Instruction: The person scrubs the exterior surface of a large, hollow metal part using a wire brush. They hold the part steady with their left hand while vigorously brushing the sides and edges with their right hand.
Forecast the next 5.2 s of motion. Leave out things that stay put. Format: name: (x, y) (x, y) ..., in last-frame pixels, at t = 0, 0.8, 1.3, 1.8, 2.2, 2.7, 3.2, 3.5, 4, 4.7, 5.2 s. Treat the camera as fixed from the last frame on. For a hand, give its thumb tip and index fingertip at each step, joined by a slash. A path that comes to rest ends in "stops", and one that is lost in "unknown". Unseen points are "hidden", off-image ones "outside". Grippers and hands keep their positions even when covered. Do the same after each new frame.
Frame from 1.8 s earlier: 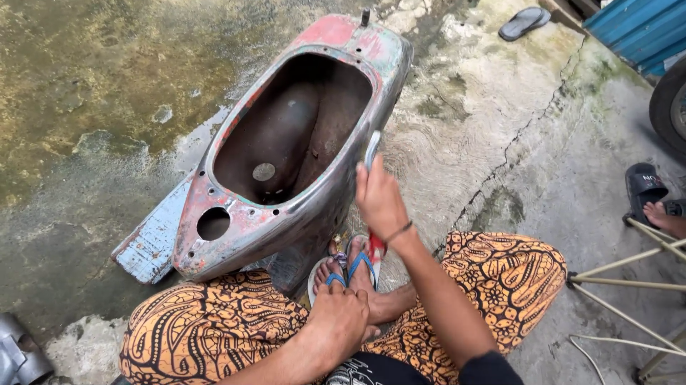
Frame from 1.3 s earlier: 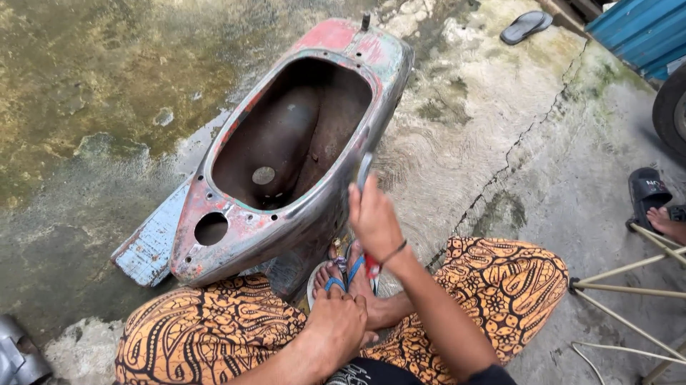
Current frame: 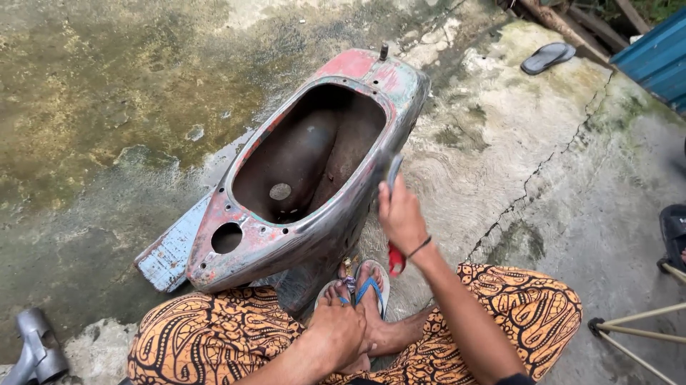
wire brush with red handle: (394, 214) (358, 250) (395, 202) (392, 193) (368, 231) (378, 226) (391, 201) (388, 202) (384, 205) (400, 178) (408, 159)
left hand: (376, 343)/(354, 311) (373, 343)/(356, 304) (374, 342)/(359, 298) (378, 347)/(357, 311) (382, 356)/(362, 313) (385, 362)/(364, 318) (384, 361)/(362, 320) (382, 359)/(362, 314) (380, 361)/(363, 312) (380, 355)/(361, 314) (382, 354)/(359, 318)
right hand: (384, 183)/(381, 194) (343, 220)/(348, 227) (385, 171)/(387, 182) (384, 163)/(382, 174) (355, 201)/(354, 210) (369, 188)/(366, 199) (382, 165)/(380, 175) (375, 168)/(374, 182) (368, 174)/(367, 186) (386, 148)/(386, 160) (396, 140)/(406, 152)

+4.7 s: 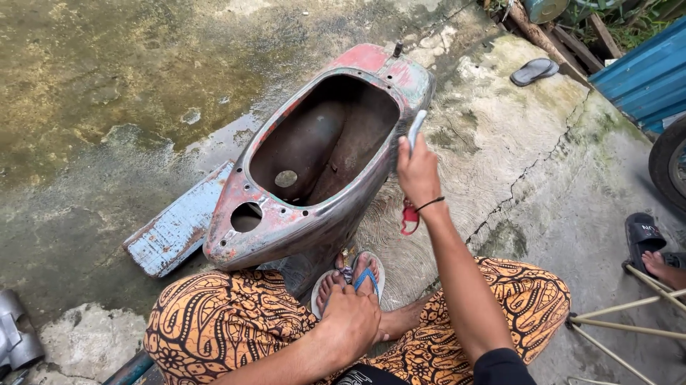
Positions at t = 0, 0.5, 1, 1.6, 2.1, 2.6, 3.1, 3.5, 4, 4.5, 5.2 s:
wire brush with red handle: (413, 171) (420, 154) (412, 169) (404, 179) (402, 164) (401, 162) (396, 171) (398, 172) (408, 154) stops
right hand: (402, 140)/(400, 153) (411, 134)/(418, 147) (404, 151)/(409, 145) (389, 166)/(396, 168) (391, 159)/(396, 160) (391, 160)/(396, 161) (385, 165)/(391, 167) (387, 165)/(391, 165) (396, 150)/(399, 151) stops

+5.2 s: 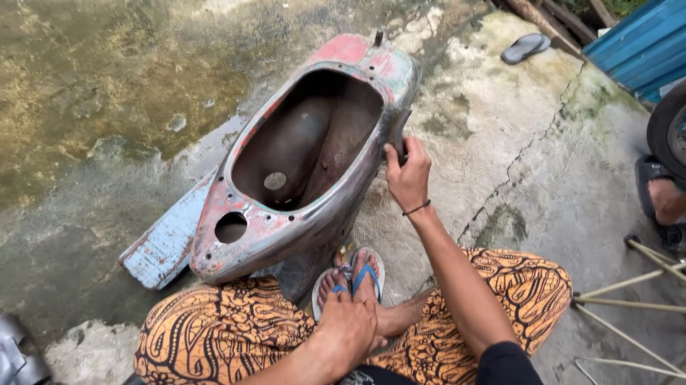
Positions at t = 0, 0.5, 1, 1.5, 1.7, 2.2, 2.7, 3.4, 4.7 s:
wire brush with red handle: (399, 154) (394, 167) (394, 175) (388, 194) (397, 181) (388, 194) (369, 200) (366, 213) (362, 228)
left hand: (386, 348)/(365, 309) (387, 344)/(368, 287) (384, 347)/(366, 300) (384, 346)/(366, 295) (382, 344)/(367, 297) (382, 339)/(364, 288) (387, 346)/(365, 309) (388, 351)/(365, 310) (386, 348)/(368, 302)
right hand: (385, 148)/(390, 152) (383, 164)/(385, 164) (384, 168)/(387, 168) (380, 186)/(382, 184) (388, 178)/(388, 178) (382, 190)/(385, 192) (360, 190)/(368, 194) (353, 206)/(357, 202) (356, 220)/(361, 223)

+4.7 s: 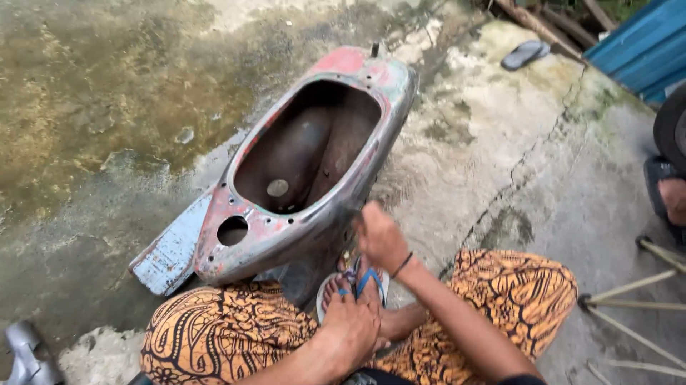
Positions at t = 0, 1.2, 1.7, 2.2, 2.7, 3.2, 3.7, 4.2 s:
wire brush with red handle: (362, 228) (359, 248) (357, 249) (355, 244) (355, 246) (372, 214) (367, 221) (351, 241)
left hand: (388, 347)/(370, 302) (387, 349)/(369, 303) (390, 348)/(368, 305) (386, 354)/(369, 309) (400, 369)/(374, 337) (397, 363)/(368, 336) (396, 362)/(370, 329) (399, 366)/(370, 338)
right hand: (356, 220)/(361, 223) (360, 225)/(360, 228) (353, 226)/(353, 230) (352, 219)/(351, 232) (354, 217)/(353, 230) (375, 185)/(371, 199) (366, 193)/(361, 208) (346, 205)/(343, 211)

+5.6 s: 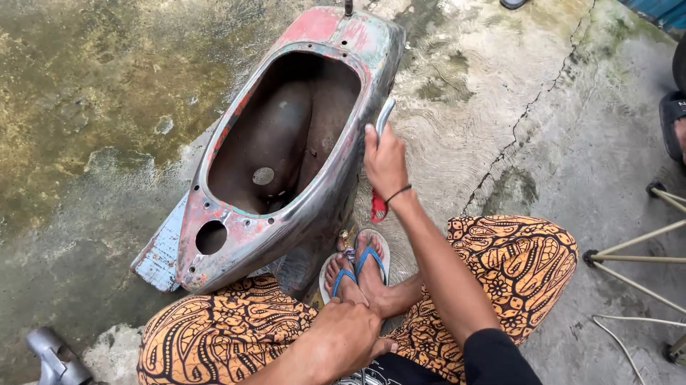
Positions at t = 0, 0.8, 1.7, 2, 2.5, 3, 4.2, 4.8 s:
wire brush with red handle: (381, 158) (361, 200) (356, 204) (375, 162) (380, 147) (366, 184) (352, 219) (340, 231)
left hand: (396, 348)/(362, 332) (397, 354)/(369, 321) (394, 351)/(368, 317) (399, 355)/(369, 323) (398, 349)/(369, 315) (396, 347)/(368, 309) (395, 347)/(369, 317) (392, 344)/(364, 318)
right hand: (369, 133)/(366, 147) (347, 172)/(344, 187) (339, 173)/(339, 187) (363, 130)/(360, 146) (366, 119)/(364, 133) (350, 154)/(348, 170) (334, 188)/(339, 198) (320, 204)/(329, 208)

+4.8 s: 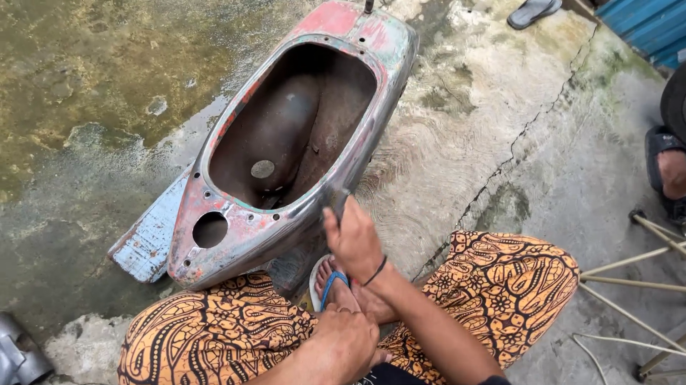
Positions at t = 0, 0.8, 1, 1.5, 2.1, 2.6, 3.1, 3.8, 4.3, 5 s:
wire brush with red handle: (346, 235) (382, 178) (384, 173) (399, 148) (395, 151) (371, 184) (365, 217) (378, 191) (360, 226) (369, 213)
left hand: (389, 356)/(360, 327) (390, 363)/(361, 338) (396, 371)/(367, 339) (394, 371)/(371, 338) (395, 363)/(372, 337) (395, 360)/(371, 325) (395, 359)/(370, 339) (395, 359)/(366, 341) (395, 359)/(371, 332) (397, 362)/(376, 337)
right hand: (329, 206)/(336, 210) (372, 152)/(369, 167) (375, 144)/(369, 154) (390, 117)/(384, 130) (383, 124)/(380, 138) (354, 158)/(355, 166) (355, 176)/(354, 191) (361, 160)/(358, 178) (343, 187)/(341, 206) (359, 174)/(356, 192)

